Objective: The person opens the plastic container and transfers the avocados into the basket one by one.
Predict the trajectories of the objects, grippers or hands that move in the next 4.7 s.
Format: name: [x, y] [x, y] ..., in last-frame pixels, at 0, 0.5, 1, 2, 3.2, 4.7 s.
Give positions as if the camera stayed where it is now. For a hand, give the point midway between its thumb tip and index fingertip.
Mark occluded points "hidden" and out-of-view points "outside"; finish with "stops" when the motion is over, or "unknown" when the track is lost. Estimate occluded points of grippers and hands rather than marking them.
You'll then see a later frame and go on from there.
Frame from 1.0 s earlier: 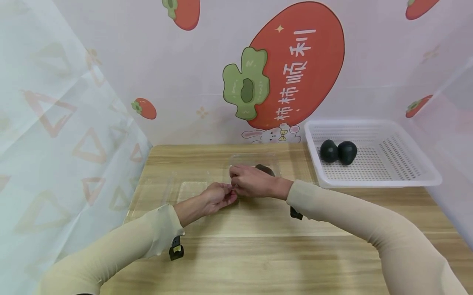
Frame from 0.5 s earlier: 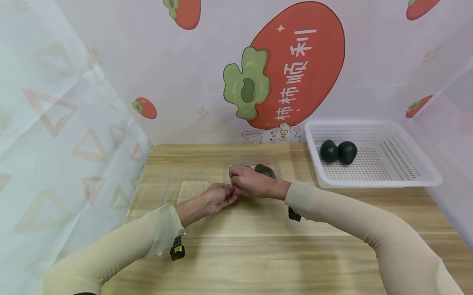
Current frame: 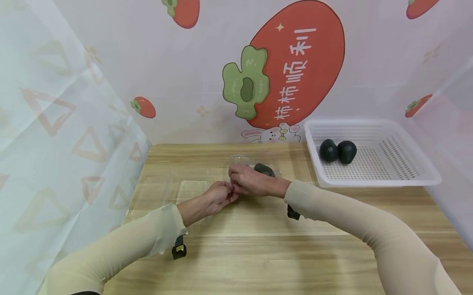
left hand: [234, 189] [234, 189] [233, 188] [230, 183] [231, 173] [240, 170]
right hand: [233, 187] [232, 188] [240, 181] [252, 165] [256, 152] [256, 136]

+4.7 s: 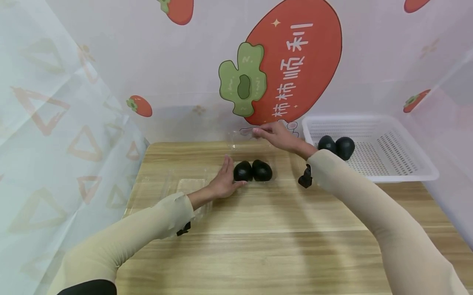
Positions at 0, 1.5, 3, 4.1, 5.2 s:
clear plastic clamshell container: [253, 166] [253, 168] [253, 173] stops
dark green avocado: [262, 170] [262, 176] [263, 182] stops
left hand: [238, 168] [237, 175] [238, 182] stops
right hand: [253, 133] [266, 119] [269, 133] [267, 144] [267, 145]

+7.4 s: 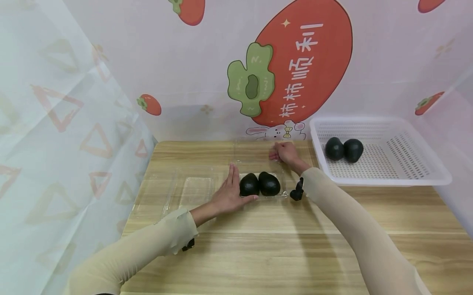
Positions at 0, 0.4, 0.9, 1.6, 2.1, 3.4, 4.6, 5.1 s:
right hand: [274, 146] [277, 144] [277, 140] [271, 141] [269, 147] [269, 176] [266, 184] [265, 185]

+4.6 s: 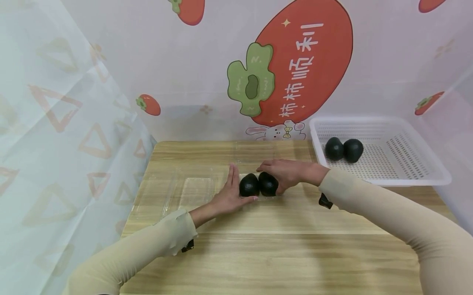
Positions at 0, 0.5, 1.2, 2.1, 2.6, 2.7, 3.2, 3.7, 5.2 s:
dark green avocado: [268, 184] [267, 183] [267, 184] [267, 182] [267, 178] [267, 177] [267, 174] [269, 171] [302, 139]
right hand: [266, 184] [265, 185] [263, 187] [264, 185] [265, 183] [265, 182] [263, 178] [264, 176] [296, 143]

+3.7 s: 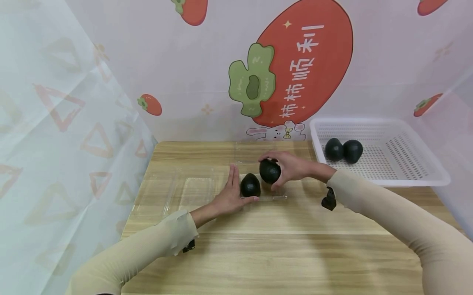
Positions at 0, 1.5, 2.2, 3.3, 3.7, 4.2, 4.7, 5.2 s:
dark green avocado: [270, 170] [302, 139] [327, 125] [363, 118] [372, 122] [374, 131] [372, 140] [369, 145]
right hand: [265, 176] [296, 143] [321, 127] [359, 118] [368, 122] [371, 131] [369, 141] [369, 145]

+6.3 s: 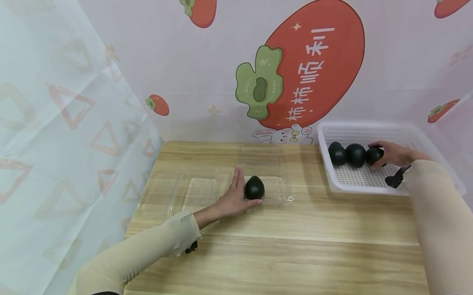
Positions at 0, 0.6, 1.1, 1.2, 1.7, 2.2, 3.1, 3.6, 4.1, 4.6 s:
right hand: [374, 158] [373, 157] [373, 153] [374, 152] [371, 147] [369, 142] [359, 138] [351, 137] [338, 139] [327, 142]

